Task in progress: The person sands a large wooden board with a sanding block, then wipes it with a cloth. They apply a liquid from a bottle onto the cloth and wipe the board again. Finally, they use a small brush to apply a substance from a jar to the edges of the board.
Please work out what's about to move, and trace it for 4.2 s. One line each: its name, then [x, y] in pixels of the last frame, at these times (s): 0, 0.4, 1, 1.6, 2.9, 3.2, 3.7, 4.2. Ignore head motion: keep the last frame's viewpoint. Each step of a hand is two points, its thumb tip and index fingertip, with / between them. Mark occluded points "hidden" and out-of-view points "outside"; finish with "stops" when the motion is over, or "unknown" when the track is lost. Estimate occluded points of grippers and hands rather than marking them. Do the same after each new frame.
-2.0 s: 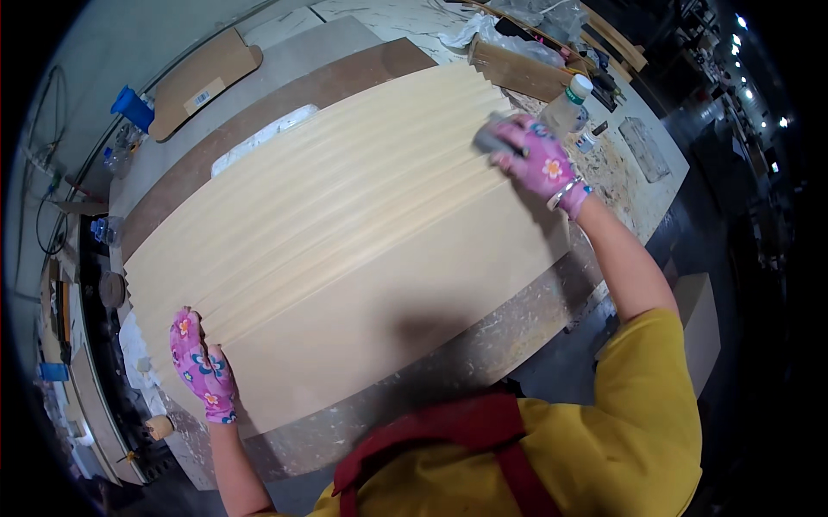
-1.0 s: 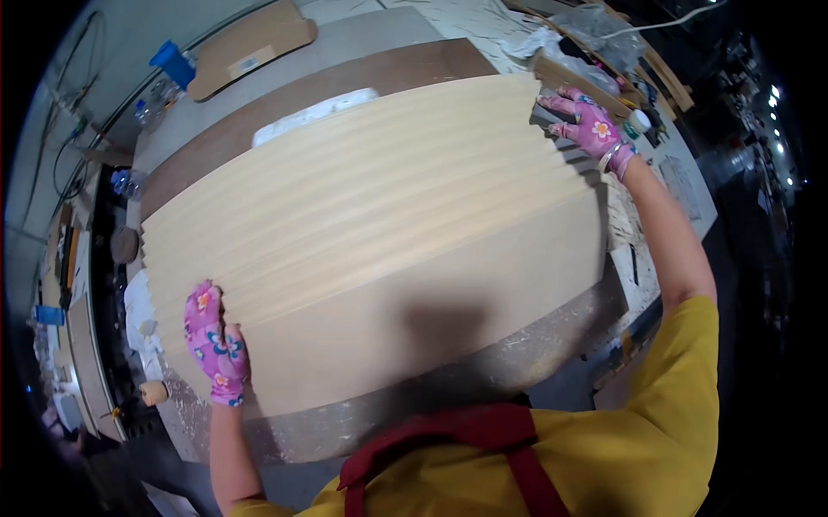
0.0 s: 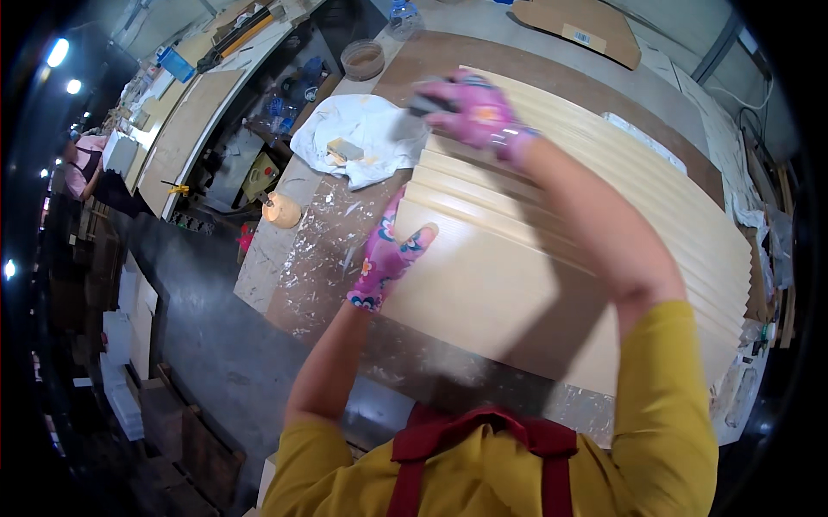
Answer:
grey sanding block: [428, 102] [475, 117] [460, 83] [453, 74] [530, 128] [715, 192] [721, 233] [759, 247]
left hand: [432, 232]/[415, 190] [435, 235]/[413, 190] [433, 239]/[409, 191] [431, 240]/[406, 194] [399, 235]/[389, 205] [481, 243]/[471, 185] [585, 265]/[592, 217] [578, 249]/[586, 216]
right hand: [431, 119]/[424, 90] [480, 144]/[476, 112] [462, 99]/[459, 73] [461, 94]/[455, 67] [550, 149]/[550, 121] [709, 199]/[713, 181] [718, 247]/[722, 228] [754, 245]/[760, 234]

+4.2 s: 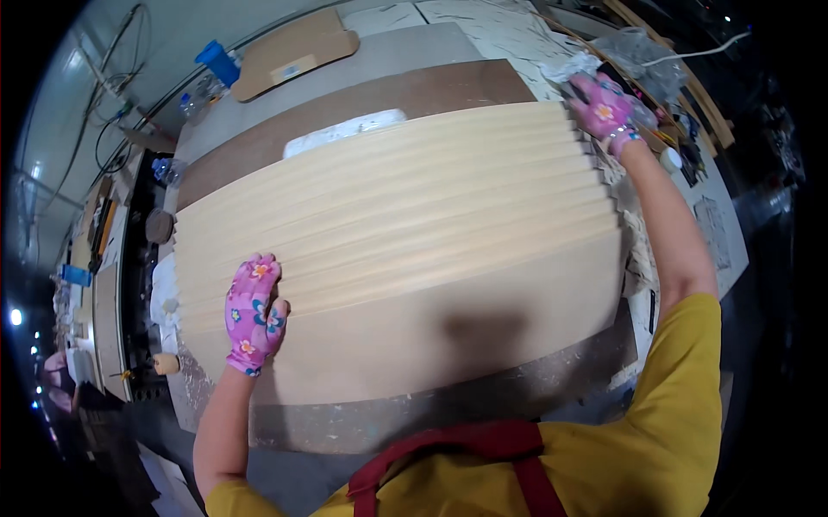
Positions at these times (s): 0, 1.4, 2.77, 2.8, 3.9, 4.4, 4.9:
grey sanding block: [574, 93] [638, 216] [622, 208] [626, 207] [614, 281] [637, 212] [619, 189]
clear plastic bottle with green label: [660, 168] [660, 168] [660, 168] [660, 168] [643, 170] [648, 144] [651, 139]
left hand: [281, 299]/[275, 268] [274, 295]/[273, 266] [504, 296]/[499, 248] [503, 295]/[499, 248] [659, 159]/[655, 130] [647, 132]/[652, 87] [469, 312]/[475, 259]
right hand: [564, 99]/[566, 79] [630, 226]/[647, 191] [623, 228]/[629, 192] [622, 230]/[628, 194] [622, 289]/[618, 262] [630, 228]/[645, 193] [619, 218]/[616, 178]

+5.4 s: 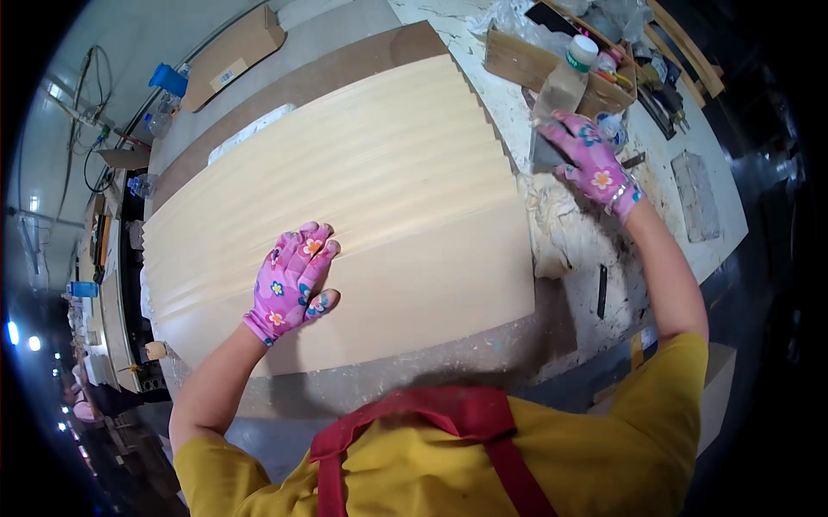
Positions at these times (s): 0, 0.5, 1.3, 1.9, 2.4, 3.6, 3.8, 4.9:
grey sanding block: [549, 146] [526, 112] [498, 88] [480, 71] [498, 57] [515, 26] [451, 91] [157, 316]
left hand: [334, 288]/[331, 245] [330, 284]/[333, 245] [329, 283]/[333, 247] [329, 283]/[333, 245] [334, 283]/[337, 245] [349, 272]/[352, 233] [348, 267]/[340, 222] [270, 349]/[264, 329]
right hand: [551, 162]/[536, 117] [536, 136]/[506, 84] [523, 107]/[487, 71] [503, 86]/[461, 48] [534, 68]/[494, 37] [520, 38]/[500, 3] [450, 101]/[441, 40] [165, 318]/[152, 309]

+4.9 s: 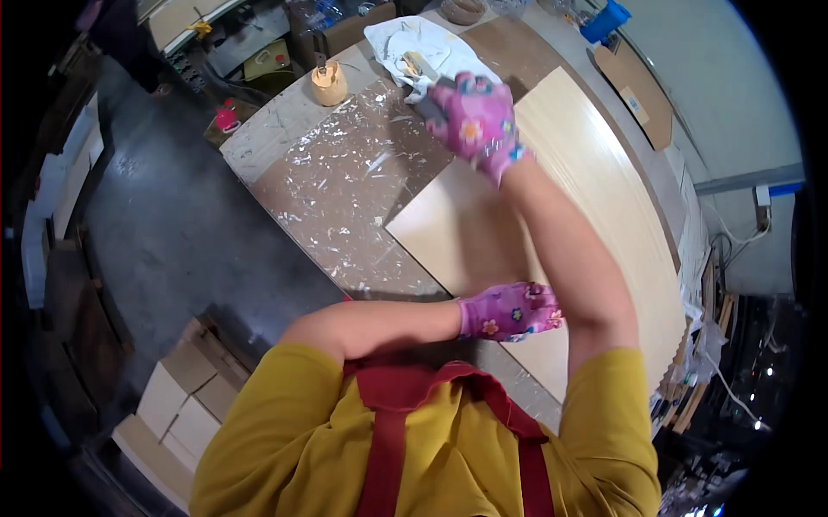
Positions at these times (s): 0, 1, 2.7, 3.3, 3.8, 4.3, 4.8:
grey sanding block: [433, 103] [570, 166] [510, 98] [551, 61] [520, 82] [527, 47] [545, 61]
left hand: [532, 328]/[557, 319] [453, 122]/[465, 87] [515, 265]/[540, 256] [507, 263]/[537, 251] [506, 263]/[532, 255] [507, 265]/[534, 254] [515, 267]/[538, 250]
right hand: [444, 125]/[442, 90] [554, 163]/[554, 144] [525, 128]/[509, 90] [550, 86]/[540, 54] [535, 106]/[519, 72] [538, 79]/[522, 47] [555, 85]/[541, 57]

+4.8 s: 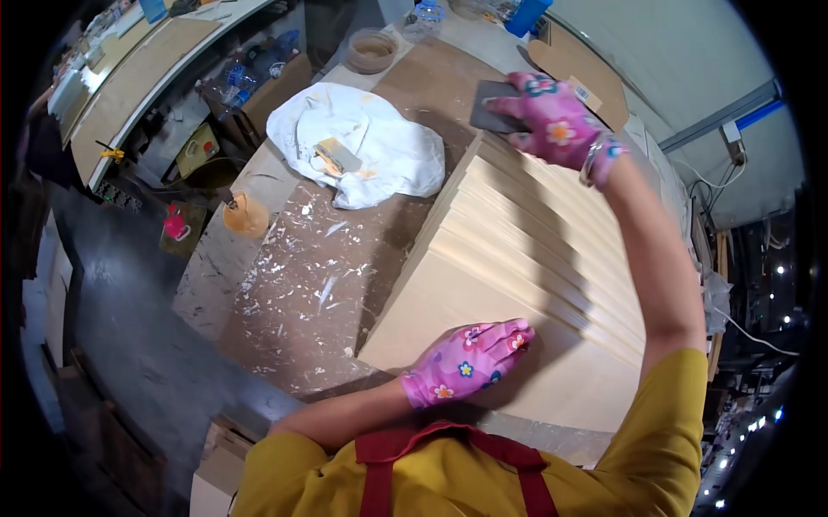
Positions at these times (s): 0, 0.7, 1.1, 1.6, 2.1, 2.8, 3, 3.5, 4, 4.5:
grey sanding block: [498, 107] [492, 98] [493, 84] [499, 87] [606, 174] [669, 295] [680, 303] [618, 227] [669, 415] [660, 414]
left hand: [506, 359]/[527, 339] [505, 364]/[526, 342] [498, 369]/[521, 350] [488, 361]/[513, 347] [479, 351]/[504, 341] [482, 347]/[511, 334] [529, 364]/[554, 341] [546, 355]/[560, 328] [545, 353]/[566, 324] [542, 342]/[566, 320]
right hand: [516, 136]/[492, 101] [514, 124]/[495, 92] [507, 105]/[491, 73] [492, 120]/[496, 81] [587, 184]/[596, 163] [652, 299]/[663, 285] [665, 309]/[678, 290] [607, 246]/[607, 220] [661, 414]/[666, 419] [646, 392]/[657, 384]

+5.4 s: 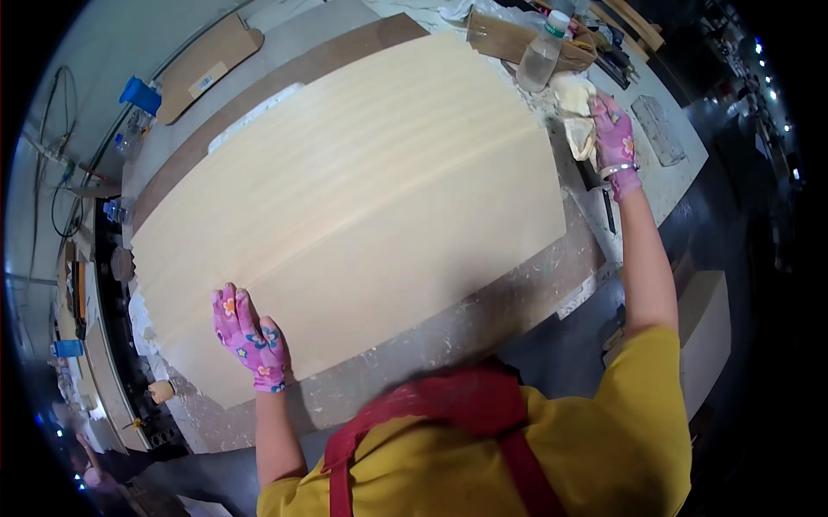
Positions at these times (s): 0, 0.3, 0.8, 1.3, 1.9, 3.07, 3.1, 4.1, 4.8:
clear plastic bottle with green label: [541, 56] [541, 56] [541, 56] [541, 56] hidden [407, 299] [409, 305] [401, 266] [420, 227]
cream wiping cloth: [576, 114] [460, 145] [553, 134] [578, 24] [559, 64] [489, 188] [506, 172] [527, 284] [548, 273]
left hand: [261, 312]/[241, 288] [259, 320]/[240, 297] [261, 317]/[246, 293] [327, 280]/[320, 253] [338, 272]/[329, 246] [396, 354]/[413, 284] [397, 358]/[417, 288] [417, 297]/[441, 234] [460, 242]/[508, 208]
right hand: [591, 99]/[585, 88] [498, 138]/[492, 118] [610, 102]/[588, 83] outside [574, 31]/[572, 9] [533, 87]/[515, 72] [538, 78]/[521, 64] [522, 225]/[487, 220] [541, 218]/[518, 212]

